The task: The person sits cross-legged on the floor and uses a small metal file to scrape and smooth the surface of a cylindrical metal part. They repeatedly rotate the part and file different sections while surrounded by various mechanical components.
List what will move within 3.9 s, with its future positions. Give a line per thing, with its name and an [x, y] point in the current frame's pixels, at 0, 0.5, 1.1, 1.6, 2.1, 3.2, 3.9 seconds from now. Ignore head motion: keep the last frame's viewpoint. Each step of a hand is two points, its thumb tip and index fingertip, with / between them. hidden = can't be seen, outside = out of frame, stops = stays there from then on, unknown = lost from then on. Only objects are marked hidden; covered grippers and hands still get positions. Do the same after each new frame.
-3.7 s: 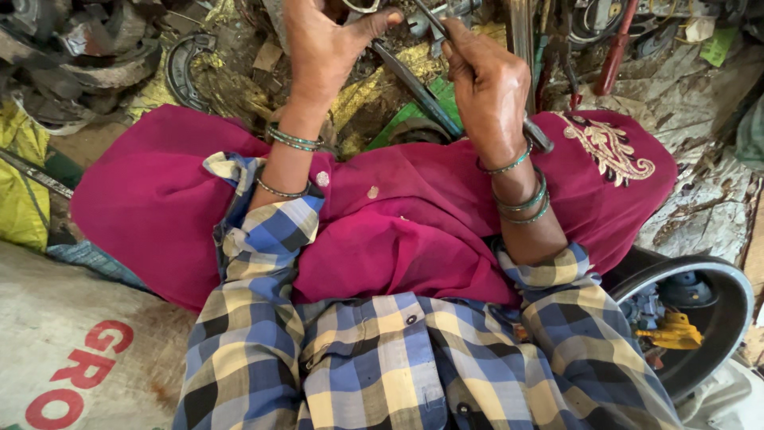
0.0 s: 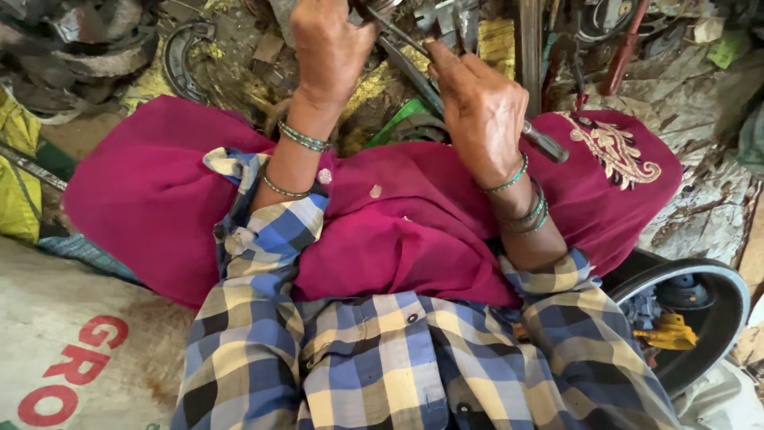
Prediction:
thin metal file with dark handle: [420, 48] [452, 27] [441, 33] [424, 45] [451, 26] [439, 36] [417, 51]
left hand: [368, 12]/outside [388, 6]/outside [388, 3]/outside [385, 7]/outside [395, 12]/[366, 0] [384, 6]/[360, 3] [364, 8]/[353, 5]
right hand: [440, 72]/[434, 40] [463, 49]/[463, 20] [454, 54]/[454, 25] [444, 64]/[440, 34] [463, 48]/[461, 21] [456, 54]/[449, 25] [439, 66]/[430, 45]

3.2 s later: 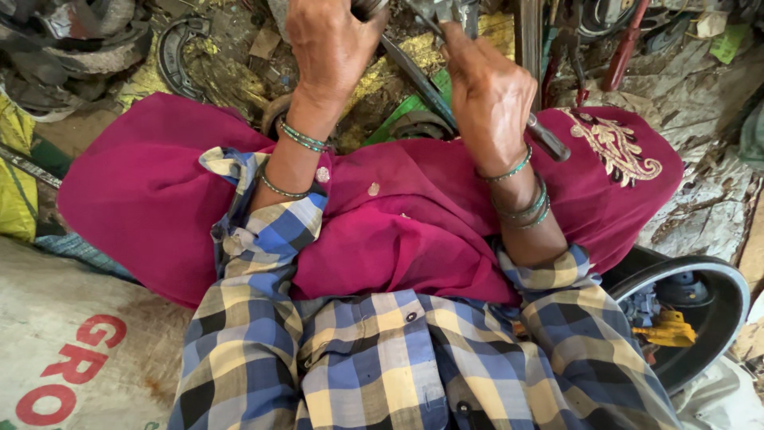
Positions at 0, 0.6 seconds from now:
thin metal file with dark handle: [438, 31] [416, 47]
left hand: [382, 1]/outside [362, 3]/outside
right hand: [455, 50]/[448, 20] [438, 62]/[428, 40]

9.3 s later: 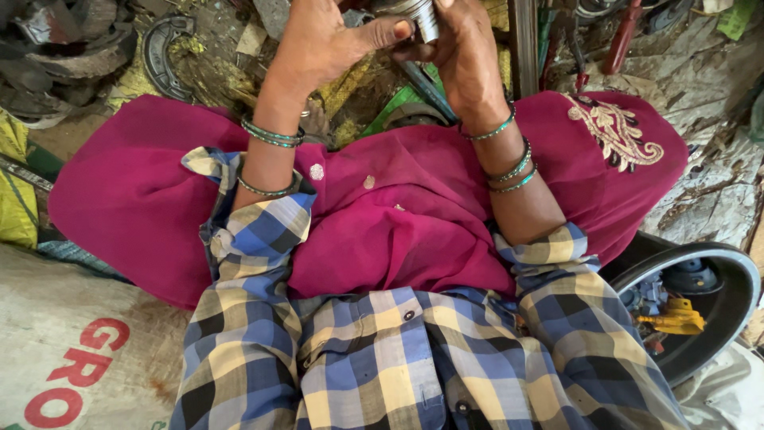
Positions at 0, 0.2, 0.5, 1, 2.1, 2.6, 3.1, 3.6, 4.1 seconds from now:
cylindrical metal part: [408, 16] [417, 14] [424, 7] [435, 21] [420, 11] [437, 7] [429, 10] [415, 4] hidden
left hand: [404, 32]/outside [400, 21]/outside [400, 15]/[386, 12] [420, 50]/outside unknown
right hand: outside outside outside/[422, 1] outside/[419, 21] outside outside outside/[426, 3] outside [419, 32]/[414, 12]

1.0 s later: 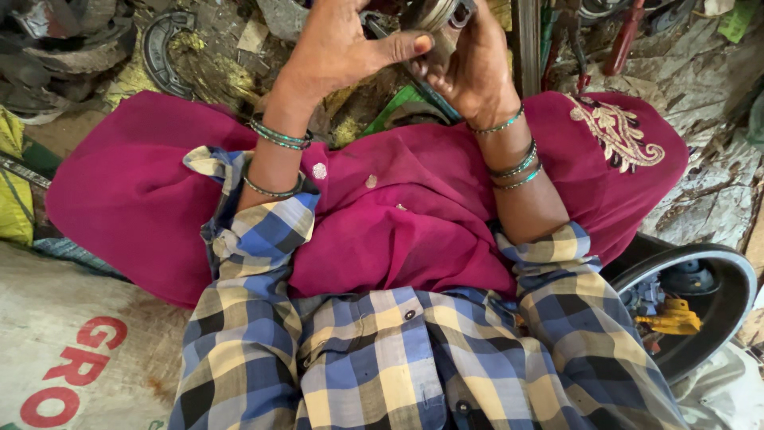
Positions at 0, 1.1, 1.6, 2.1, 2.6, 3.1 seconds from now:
cylindrical metal part: [438, 20] [423, 9] [440, 6] [433, 9] [419, 3] hidden
right hand: outside/[422, 19] outside outside outside/[430, 2] outside [422, 31]/[417, 10]

